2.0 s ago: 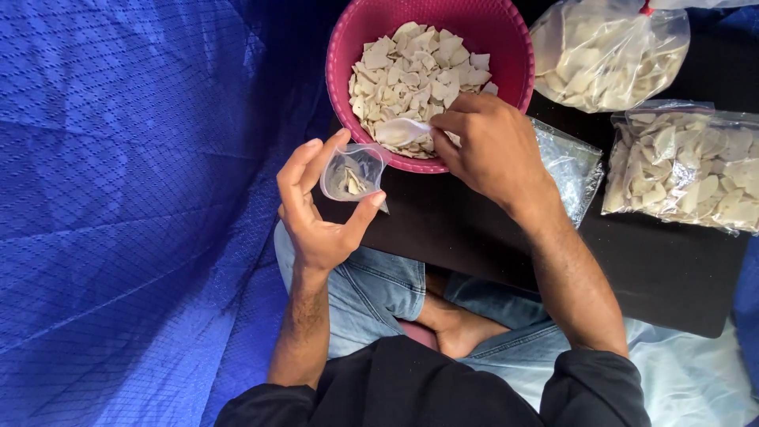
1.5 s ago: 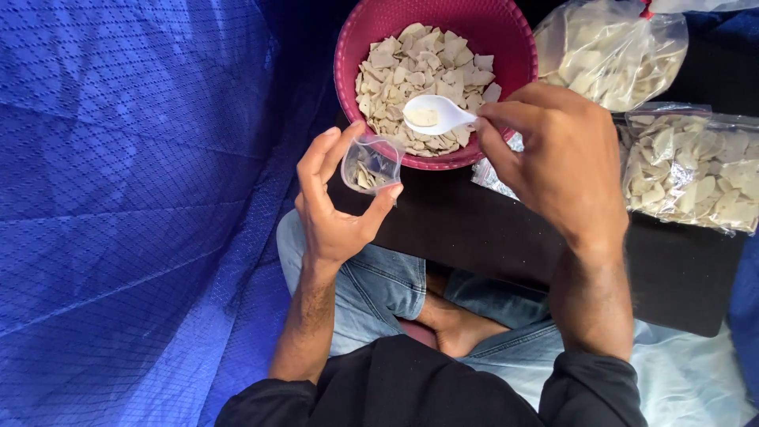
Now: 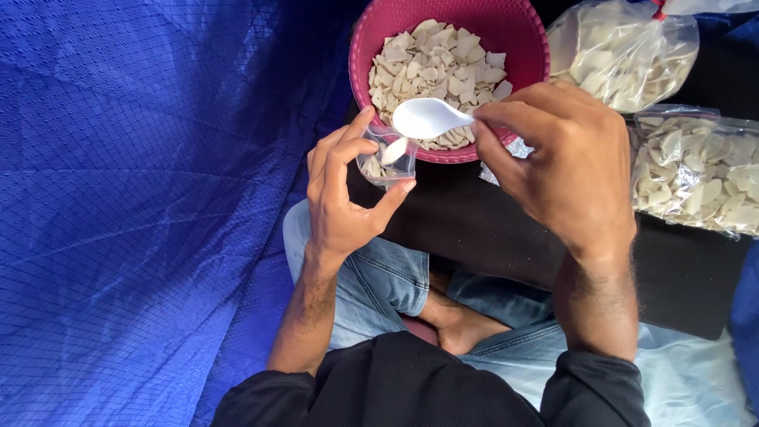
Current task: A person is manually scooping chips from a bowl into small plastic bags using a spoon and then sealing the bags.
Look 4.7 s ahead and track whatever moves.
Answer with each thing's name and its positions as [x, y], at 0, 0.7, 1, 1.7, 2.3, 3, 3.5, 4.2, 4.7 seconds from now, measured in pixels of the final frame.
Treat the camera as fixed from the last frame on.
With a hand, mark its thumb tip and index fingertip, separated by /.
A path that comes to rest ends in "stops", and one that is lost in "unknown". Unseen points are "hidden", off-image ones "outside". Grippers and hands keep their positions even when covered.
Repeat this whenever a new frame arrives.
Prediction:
white plastic spoon: [460, 119] [455, 123] [463, 124] [482, 108] [464, 121] [462, 124] [480, 119] [468, 132] [469, 101]
small clear zip bag: [388, 160] [375, 165] [377, 165] [384, 171] [383, 179] [389, 169] [397, 164] [389, 164] [441, 212]
left hand: [411, 180]/[376, 150] [404, 188]/[374, 170] [406, 189]/[376, 168] [417, 200]/[379, 171] [418, 204]/[379, 166] [421, 209]/[382, 142] [428, 209]/[392, 136] [407, 182]/[385, 141] [460, 226]/[454, 196]
right hand: [480, 131]/[485, 114] [475, 124]/[476, 117] [486, 125]/[485, 116] [504, 111]/[506, 105] [486, 123]/[484, 114] [484, 130]/[480, 117] [504, 128]/[506, 117] [494, 139]/[495, 131] [431, 247]/[435, 216]

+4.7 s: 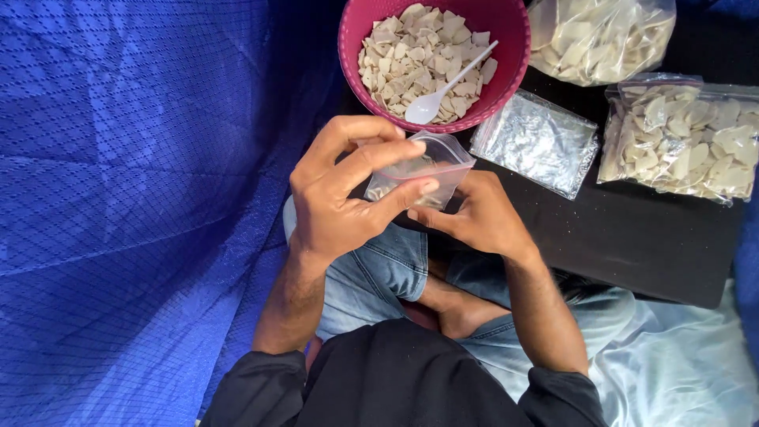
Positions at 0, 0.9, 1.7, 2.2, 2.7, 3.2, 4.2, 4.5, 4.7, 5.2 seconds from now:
small clear zip bag: [421, 174] [456, 202] [479, 168] [492, 158] [498, 165] [491, 158] [498, 166] [482, 164] [487, 164] [498, 160]
left hand: [434, 178]/[423, 145] [474, 201]/[468, 176] [475, 211]/[477, 177] [479, 210]/[480, 172] [475, 208]/[470, 182] [473, 190]/[476, 179] [479, 211]/[479, 169] [469, 200]/[473, 175] [472, 210]/[475, 177] [470, 202]/[478, 176]
right hand: [417, 217]/[419, 186] [487, 204]/[495, 185] [484, 203]/[489, 192] [488, 206]/[503, 197] [483, 215]/[497, 193] [478, 213]/[496, 190] [485, 207]/[495, 199] [491, 204]/[498, 199] [494, 202]/[503, 197] [501, 201]/[510, 195]

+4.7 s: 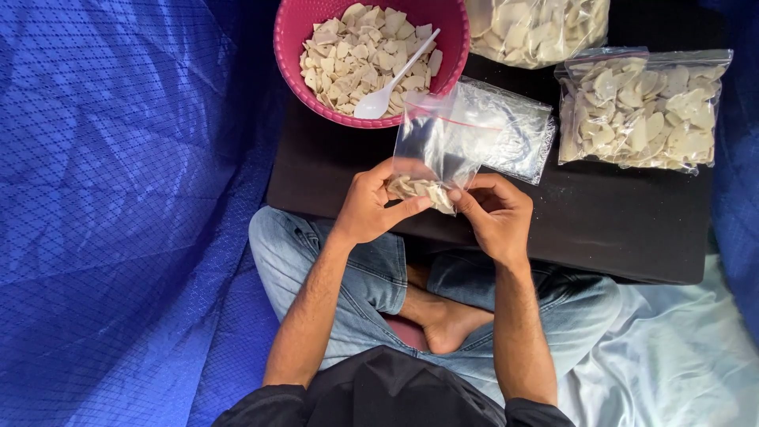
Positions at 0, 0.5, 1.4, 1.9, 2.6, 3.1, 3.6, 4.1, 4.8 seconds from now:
small clear zip bag: [436, 155] [446, 149] [427, 159] [420, 153] [429, 159] [428, 159] [435, 162] [450, 156] [458, 170]
right hand: [451, 193]/[460, 187] [458, 191]/[466, 184] [453, 195]/[465, 181] [445, 203]/[452, 184] [440, 209]/[453, 180] [438, 211]/[451, 180] [439, 212]/[453, 188] [460, 196]/[464, 189] [451, 208]/[459, 199]

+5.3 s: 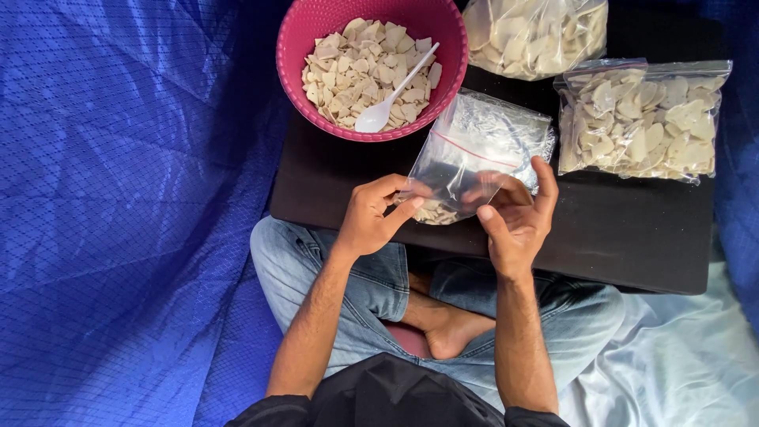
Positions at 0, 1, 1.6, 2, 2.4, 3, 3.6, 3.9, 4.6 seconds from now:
white plastic spoon: [395, 94] [395, 94] [395, 94] [395, 94] [395, 94] [395, 94] [384, 108] [374, 70] [375, 92]
small clear zip bag: [457, 178] [443, 191] [424, 188] [396, 192] [372, 187] [320, 181] [318, 155] [309, 146] [308, 150]
left hand: [422, 201]/[426, 191] [425, 211]/[423, 185] [379, 164]/[400, 161] [359, 154]/[381, 154] [330, 157]/[320, 150] [350, 190]/[322, 157] [336, 171]/[316, 142] [320, 159]/[316, 151] [320, 165]/[313, 159]
right hand: [481, 207]/[536, 160] [476, 181]/[486, 174] [457, 196]/[456, 194] [412, 225]/[403, 186] [396, 212]/[385, 171] [352, 164]/[338, 126] [401, 99]/[394, 93] [397, 63]/[384, 55] [397, 90]/[380, 78]

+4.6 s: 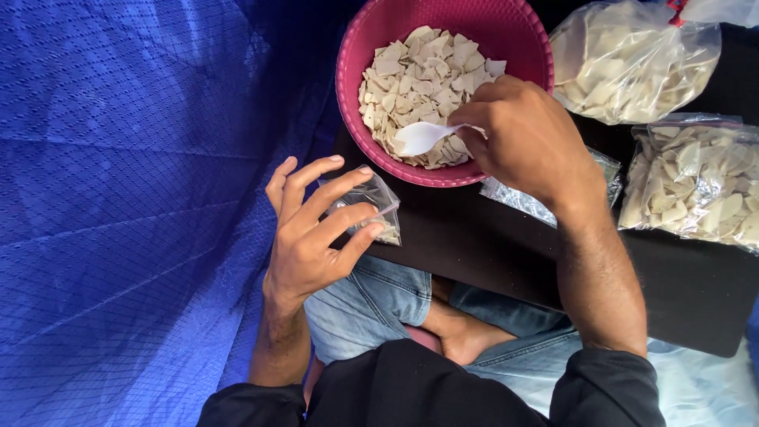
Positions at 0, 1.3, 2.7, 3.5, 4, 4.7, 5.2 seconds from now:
white plastic spoon: [447, 130] [422, 127] [437, 119] [443, 129] [461, 113] [453, 135] [459, 144]
left hand: [382, 225]/[375, 218] [376, 222]/[372, 220] [359, 218]/[366, 218] [368, 222]/[363, 220] [365, 220]/[362, 218] [384, 225]/[369, 236] [383, 227]/[369, 235]
right hand: [476, 137]/[458, 119] [441, 127]/[444, 129] [454, 119]/[451, 112] [474, 136]/[464, 117] [490, 121]/[480, 103] [480, 145]/[470, 126] [485, 149]/[480, 133]

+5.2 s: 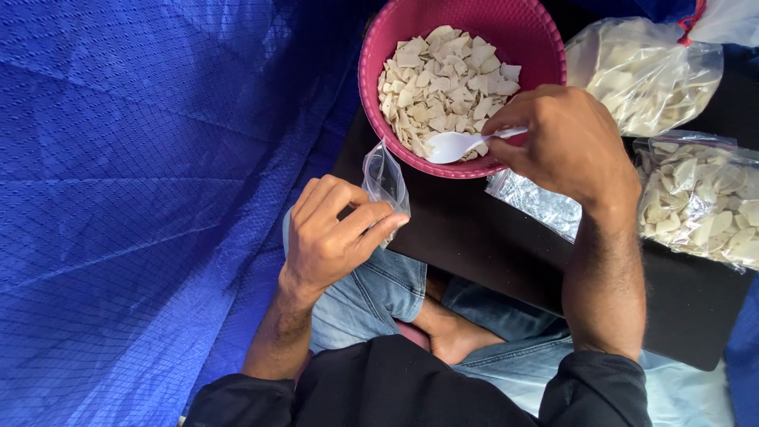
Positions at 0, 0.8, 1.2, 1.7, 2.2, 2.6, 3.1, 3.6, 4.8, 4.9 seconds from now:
white plastic spoon: [477, 139] [458, 124] [447, 127] [460, 129] [449, 120] [452, 124] [450, 130] [465, 139] [464, 141] [474, 126]
left hand: [401, 209]/[387, 214] [385, 220]/[391, 209] [392, 213]/[395, 205] [398, 215]/[400, 210] [401, 219]/[404, 212] [402, 219]/[407, 214] [401, 218]/[407, 213] [403, 218]/[404, 210] [404, 218]/[397, 216] [402, 220]/[393, 218]
right hand: [501, 145]/[497, 130] [477, 131]/[473, 119] [468, 133]/[461, 120] [489, 144]/[480, 122] [468, 123]/[463, 114] [470, 132]/[469, 123] [468, 135]/[467, 127] [492, 151]/[488, 134] [489, 161]/[488, 139] [495, 135]/[496, 123]

